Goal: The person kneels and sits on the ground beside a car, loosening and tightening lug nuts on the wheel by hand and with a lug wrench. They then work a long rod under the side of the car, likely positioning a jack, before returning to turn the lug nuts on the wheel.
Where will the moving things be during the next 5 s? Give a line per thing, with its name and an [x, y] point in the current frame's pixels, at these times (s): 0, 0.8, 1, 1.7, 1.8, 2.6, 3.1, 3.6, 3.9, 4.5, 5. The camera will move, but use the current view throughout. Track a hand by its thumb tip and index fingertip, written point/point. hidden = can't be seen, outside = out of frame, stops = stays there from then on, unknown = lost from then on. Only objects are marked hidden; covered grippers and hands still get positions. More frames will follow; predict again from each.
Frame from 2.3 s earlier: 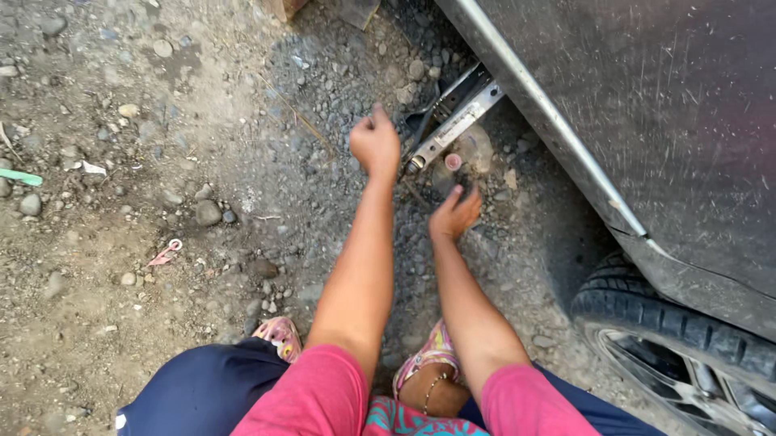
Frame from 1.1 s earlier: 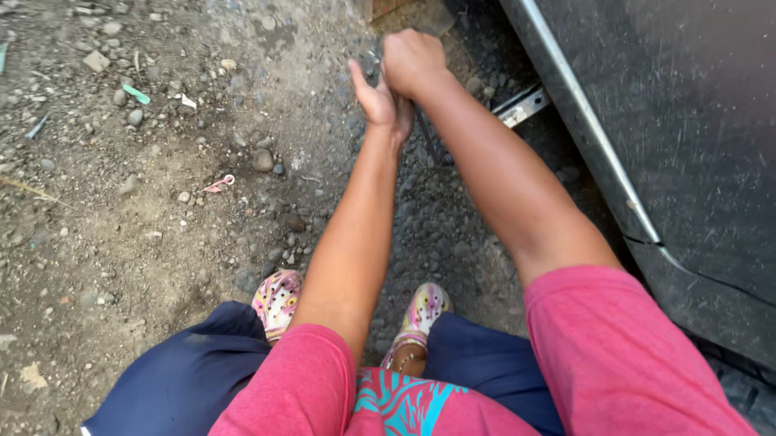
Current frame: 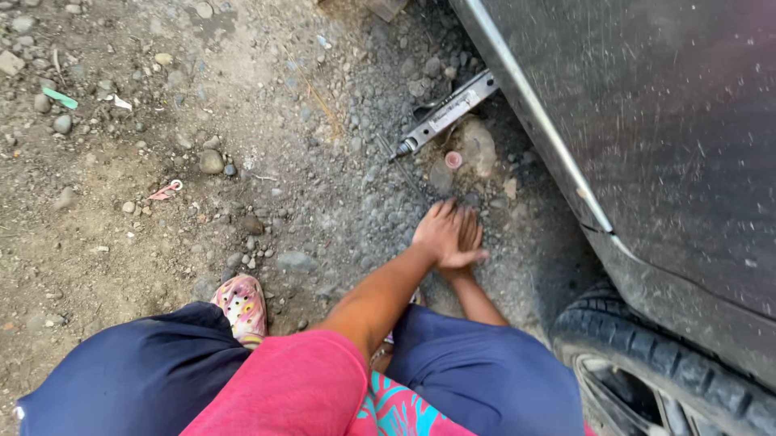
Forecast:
thin metal jack crank rod: [418, 188] [386, 141] [381, 136] [353, 101] [352, 104] [419, 190] [415, 173] [412, 181] [400, 177] [379, 119] [369, 111]
left hand: [487, 256]/[469, 202] [341, 61]/[366, 72] [330, 31]/[366, 45] outside/[305, 12] [258, 4]/[285, 9] [369, 94]/[373, 106] [375, 99]/[388, 116] [380, 95]/[383, 115] [399, 107]/[389, 120] outside outside
right hand: [438, 221]/[461, 198] [433, 172]/[432, 179] [440, 122]/[433, 131] [292, 22]/[317, 22] [290, 25]/[309, 32] [490, 224]/[475, 247] [428, 206]/[443, 200] [413, 201]/[437, 193] [389, 180]/[423, 149] [387, 70]/[395, 62] [306, 25]/[313, 19]

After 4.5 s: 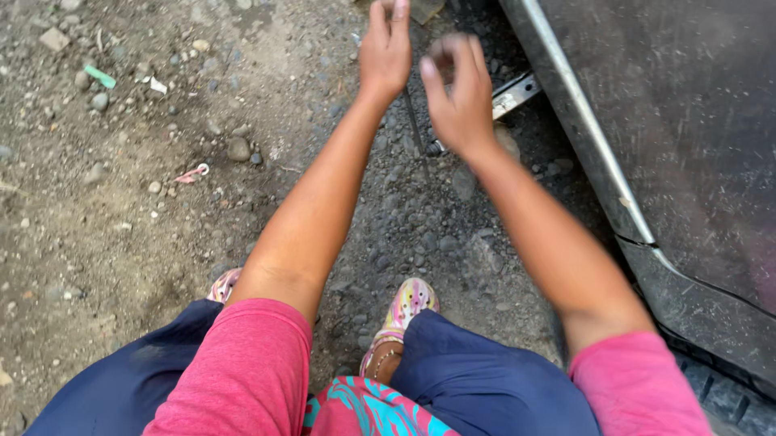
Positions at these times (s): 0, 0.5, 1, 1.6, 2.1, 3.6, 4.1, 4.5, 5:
thin metal jack crank rod: [411, 115] [403, 105] [436, 107] [457, 178] [447, 175] [429, 172] [421, 135] [412, 99] [427, 125]
left hand: outside outside [457, 3]/[445, 2] [539, 225]/[531, 191] [567, 192]/[540, 180] [401, 65]/[418, 93] unknown
right hand: [429, 63]/[437, 56] [350, 14]/[356, 10] [400, 44]/[398, 34] [504, 197]/[496, 187] [465, 201]/[473, 173] [447, 202]/[452, 203] [435, 48]/[446, 48] unknown

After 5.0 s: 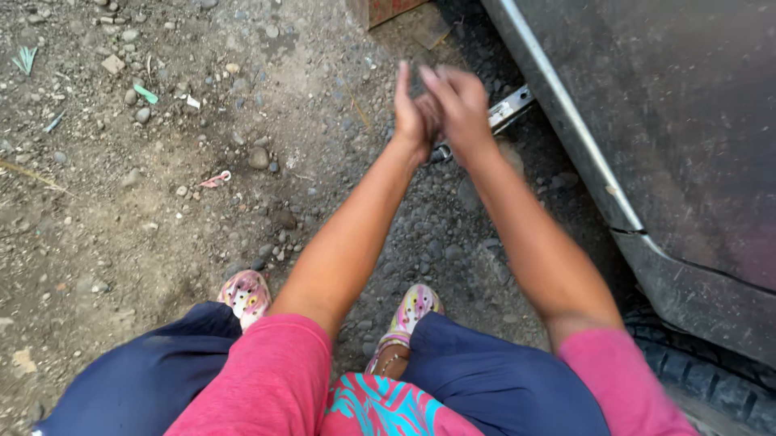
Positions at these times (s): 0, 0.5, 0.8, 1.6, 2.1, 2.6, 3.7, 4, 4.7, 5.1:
thin metal jack crank rod: [430, 131] [457, 201] [468, 219] [437, 191] [422, 159] [419, 151] [401, 121] [412, 109] [448, 179] [453, 193]
left hand: [413, 53]/[461, 83] [526, 190]/[518, 211] [460, 106]/[484, 143] [425, 125]/[433, 136] [392, 66]/[407, 85] [343, 39]/[392, 57] [309, 75]/[348, 79] [366, 49]/[400, 66] [511, 168]/[505, 182] [520, 188]/[513, 192]
right hand: [427, 74]/[435, 99] [525, 240]/[519, 263] [478, 246]/[488, 231] [425, 199]/[455, 187] [475, 236]/[487, 227] [372, 90]/[389, 100] [347, 32]/[350, 58] [394, 30]/[391, 55] [517, 196]/[512, 230] [508, 225]/[515, 206]

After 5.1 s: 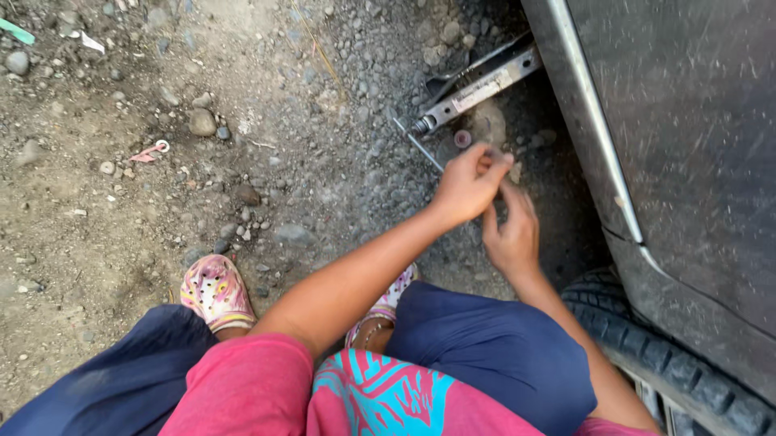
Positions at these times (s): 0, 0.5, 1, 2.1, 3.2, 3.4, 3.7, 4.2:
thin metal jack crank rod: [434, 162] [408, 147] [423, 164] [408, 96] [384, 58] [385, 57] [388, 74] [428, 128]
left hand: [508, 161]/[498, 162] [381, 85]/[378, 88] [389, 81]/[400, 94] outside/[420, 21] outside/[414, 13] outside/[415, 15] outside/[405, 42] [461, 123]/[450, 102]
right hand: [492, 201]/[500, 179] [447, 177]/[453, 168] [452, 210]/[458, 203] unknown

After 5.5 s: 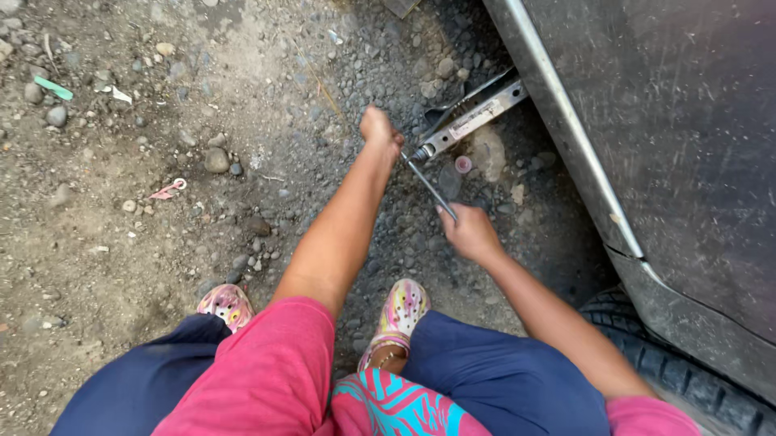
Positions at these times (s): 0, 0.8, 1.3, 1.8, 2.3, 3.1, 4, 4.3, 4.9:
thin metal jack crank rod: [427, 184] [391, 92] [380, 92] [394, 117] [433, 180] [443, 180] [395, 135] [412, 133] [400, 103]
left hand: [370, 95]/[382, 111] outside outside [329, 24]/[389, 50] [522, 204]/[495, 212] [417, 114]/[413, 116] [325, 3]/[354, 23] outside outside
right hand: [438, 206]/[449, 215] [459, 156]/[466, 160] outside [335, 13]/[348, 37] [506, 224]/[499, 250] [470, 209]/[471, 204] [438, 187]/[442, 180] [416, 93]/[418, 95] outside

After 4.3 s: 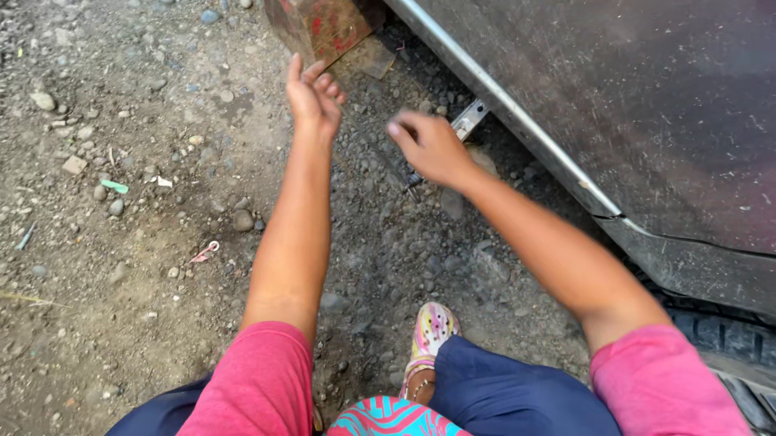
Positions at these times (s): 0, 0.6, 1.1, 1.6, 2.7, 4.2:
thin metal jack crank rod: [398, 163] [380, 140] [430, 190] [446, 217] [426, 212] [373, 168]
left hand: [289, 39]/[328, 45] [291, 31]/[325, 13] [322, 97]/[345, 103] [390, 138]/[394, 153] [377, 129]/[378, 145] [311, 74]/[319, 91]
right hand: [393, 130]/[396, 133] [337, 47]/[330, 64] [465, 190]/[448, 202] [469, 240]/[491, 245] [448, 233]/[471, 206] [305, 99]/[304, 128]

